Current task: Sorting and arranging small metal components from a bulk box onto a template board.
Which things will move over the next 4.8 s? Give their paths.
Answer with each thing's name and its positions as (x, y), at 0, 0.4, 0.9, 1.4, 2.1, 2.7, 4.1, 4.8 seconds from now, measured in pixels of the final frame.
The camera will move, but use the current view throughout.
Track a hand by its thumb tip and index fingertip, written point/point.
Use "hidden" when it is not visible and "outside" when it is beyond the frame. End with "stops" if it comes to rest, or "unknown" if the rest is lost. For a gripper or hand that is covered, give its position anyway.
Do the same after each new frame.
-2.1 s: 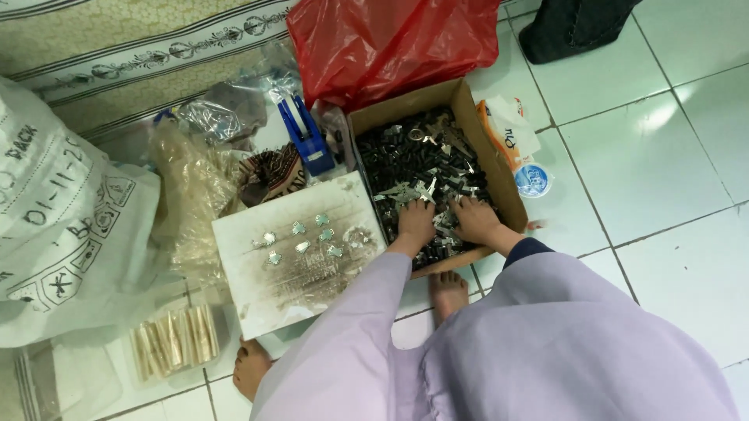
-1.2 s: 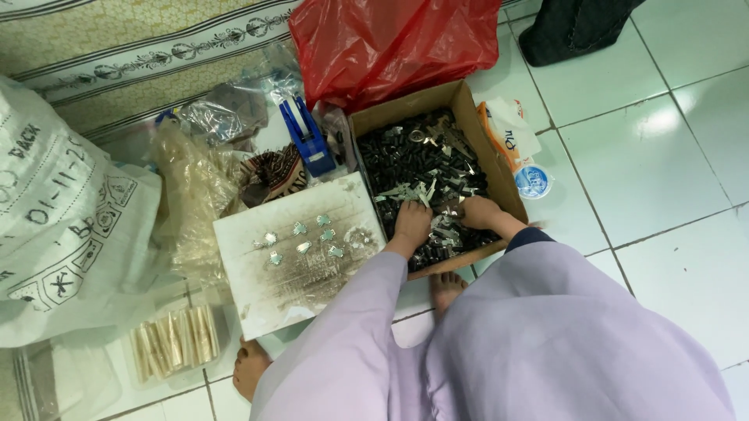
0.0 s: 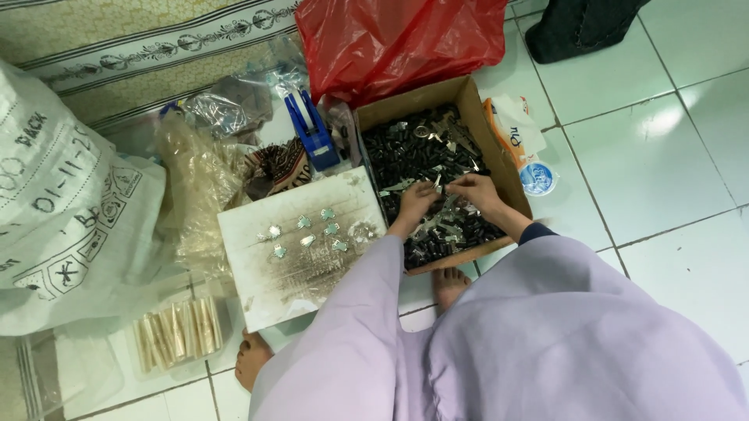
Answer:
small shiny metal piece: (440, 187) (425, 186) (355, 198) (314, 222) (309, 227) (317, 247) stops
left hand: (442, 195)/(432, 183) (437, 189)/(439, 183) (356, 195)/(360, 191) (317, 224)/(320, 220) (311, 235)/(312, 233) (301, 205)/(286, 183) (435, 222)/(426, 205) (425, 222)/(421, 214)
right hand: (442, 189)/(448, 185) (424, 185)/(427, 178) (358, 205)/(349, 196) (320, 226)/(320, 219) (323, 234)/(328, 229) (349, 169)/(362, 168) (463, 219)/(457, 204) (458, 218)/(457, 206)

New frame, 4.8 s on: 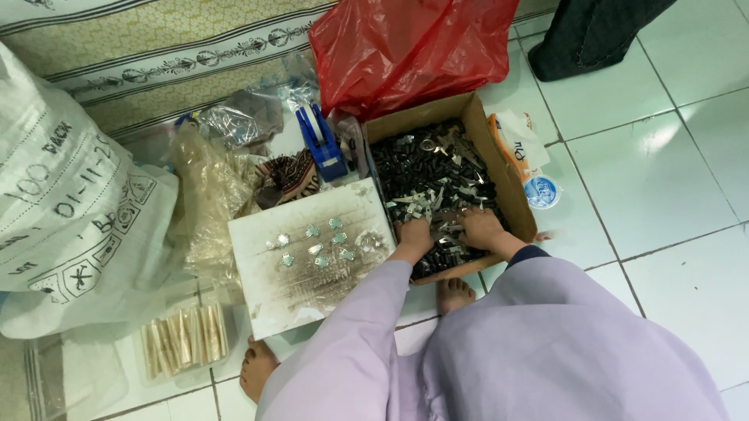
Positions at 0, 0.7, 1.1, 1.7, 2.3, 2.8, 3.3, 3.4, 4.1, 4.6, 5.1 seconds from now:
small shiny metal piece: hidden hidden (443, 213) (443, 212) (446, 209) (439, 204) (365, 223) (337, 224) (299, 238) (296, 240) (293, 243)
left hand: (428, 238)/(423, 230) (433, 209)/(430, 210) (436, 210)/(434, 214) (445, 218)/(439, 217) (447, 212)/(437, 216) (437, 201)/(441, 203) (365, 222)/(371, 220) (347, 229)/(352, 226) (315, 243)/(309, 249) (306, 252)/(303, 252) (302, 254)/(295, 254)
right hand: (460, 234)/(459, 222) (451, 204)/(454, 208) (452, 203)/(454, 205) (444, 208)/(444, 207) (449, 204)/(449, 200) (439, 198)/(436, 192) (364, 221)/(357, 212) (339, 229)/(331, 216) (305, 241)/(308, 235) (306, 249)/(309, 243) (306, 254)/(308, 247)

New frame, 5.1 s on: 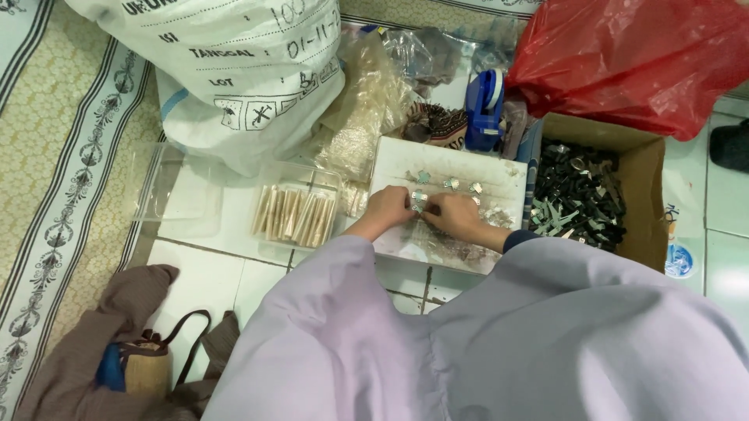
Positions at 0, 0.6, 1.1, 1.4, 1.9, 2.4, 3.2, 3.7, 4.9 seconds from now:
small shiny metal piece: (419, 200) (416, 213) (413, 224) stops
small shiny metal piece: hidden hidden hidden hidden hidden hidden (569, 252) (581, 250) (579, 237)
left hand: (416, 213)/(407, 210) (448, 168)/(438, 143) (562, 227)/(563, 201) (552, 251)/(552, 228) (532, 254)/(531, 235) (521, 255)/(519, 254) (564, 250)/(548, 242) (587, 251)/(575, 246) (576, 241)/(576, 227)
right hand: (426, 215)/(429, 211) (503, 185)/(508, 174) (566, 227)/(575, 215) (560, 263)/(568, 238) (559, 277)/(564, 253) (560, 277)/(565, 257) (575, 253)/(577, 246) (576, 241)/(573, 239) (576, 233)/(568, 236)

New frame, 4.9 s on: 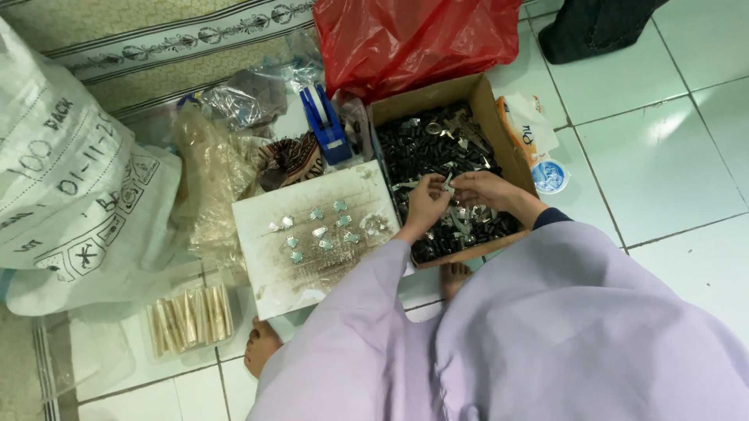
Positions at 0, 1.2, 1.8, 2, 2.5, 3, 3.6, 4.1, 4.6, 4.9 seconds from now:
small shiny metal piece: (447, 186) (283, 255) hidden hidden hidden hidden (233, 292) (247, 279) (259, 267) (217, 246)
small clear plastic bag: hidden hidden hidden hidden hidden (202, 235) (176, 243) (237, 247) (240, 236) (248, 233)
left hand: (446, 192)/(443, 178) (290, 258)/(287, 254) (232, 249)/(225, 237) (215, 250)/(203, 236) (223, 246)/(226, 243) (191, 236)/(183, 227) (196, 249)/(194, 256) (225, 263)/(222, 248) (242, 247)/(242, 246) (261, 241)/(256, 240)
right hand: (448, 183)/(448, 186) (290, 253)/(290, 249) (241, 252)/(244, 242) (231, 253)/(231, 241) (229, 244)/(225, 226) (208, 225)/(209, 222) (275, 231)/(265, 225) (282, 269)/(270, 270) (289, 263)/(281, 253) (259, 232)/(254, 218)

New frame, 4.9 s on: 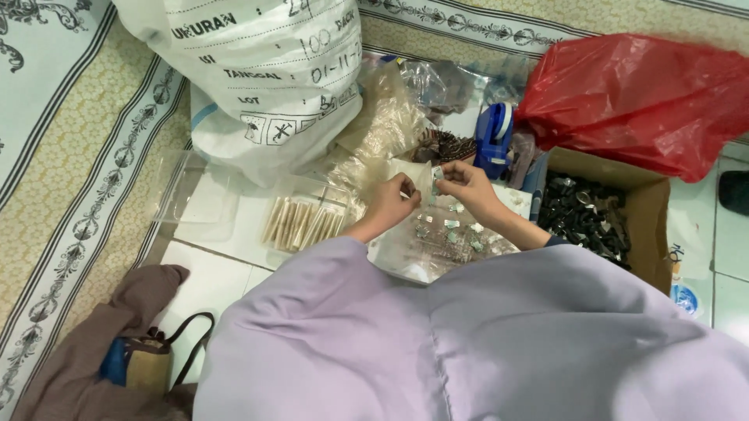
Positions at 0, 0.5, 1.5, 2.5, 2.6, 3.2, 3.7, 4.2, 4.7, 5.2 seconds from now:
small shiny metal piece: (437, 174) (436, 191) hidden hidden hidden hidden hidden hidden hidden hidden
small clear plastic bag: (412, 182) (415, 183) (404, 159) (425, 185) (426, 185) (426, 191) (415, 186) (384, 162) (405, 173) (421, 175)
left hand: (418, 194)/(413, 192) (433, 198)/(428, 196) (402, 160)/(400, 155) (423, 191)/(422, 186) (423, 191)/(423, 185) (422, 193)/(422, 188) (420, 189)/(420, 186) (381, 156)/(378, 155) (403, 164)/(400, 161) (419, 180)/(418, 176)
right hand: (435, 185)/(436, 172) (437, 192)/(435, 183) (419, 235)/(408, 229) (436, 235)/(420, 231) (435, 234)/(423, 231) (441, 204)/(440, 190) (427, 198)/(422, 196) (416, 225)/(414, 189) (431, 233)/(426, 226) (435, 238)/(429, 228)

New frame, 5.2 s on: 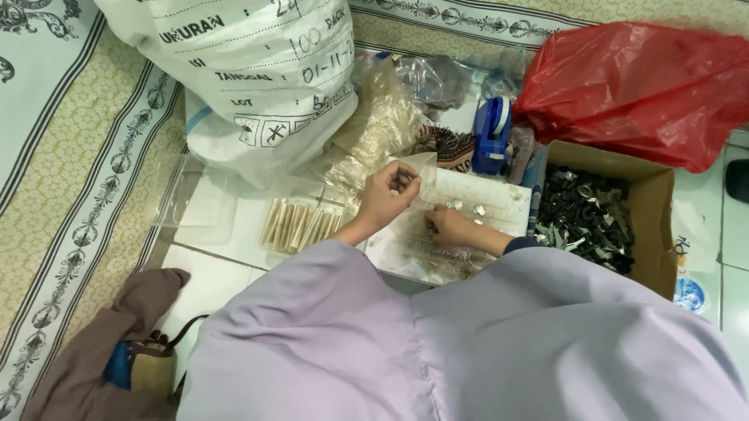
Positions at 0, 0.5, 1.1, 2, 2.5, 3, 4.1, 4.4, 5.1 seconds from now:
small clear plastic bag: (419, 175) (424, 181) (440, 184) (442, 198) (441, 200) (461, 204) (458, 206) (411, 185) (457, 200)
left hand: (418, 181)/(416, 177) (424, 187)/(422, 184) (444, 186)/(445, 183) (436, 190)/(435, 186) (436, 193)/(435, 189) (447, 202)/(445, 199) (446, 202)/(448, 196) (401, 172)/(405, 168) (445, 193)/(449, 187)
right hand: (437, 237)/(430, 227) (441, 200)/(437, 188) (456, 173)/(454, 167) (447, 245)/(444, 215) (453, 238)/(449, 229) (488, 203)/(485, 198) (487, 184)/(482, 172) (461, 251)/(457, 211) (479, 248)/(460, 227)

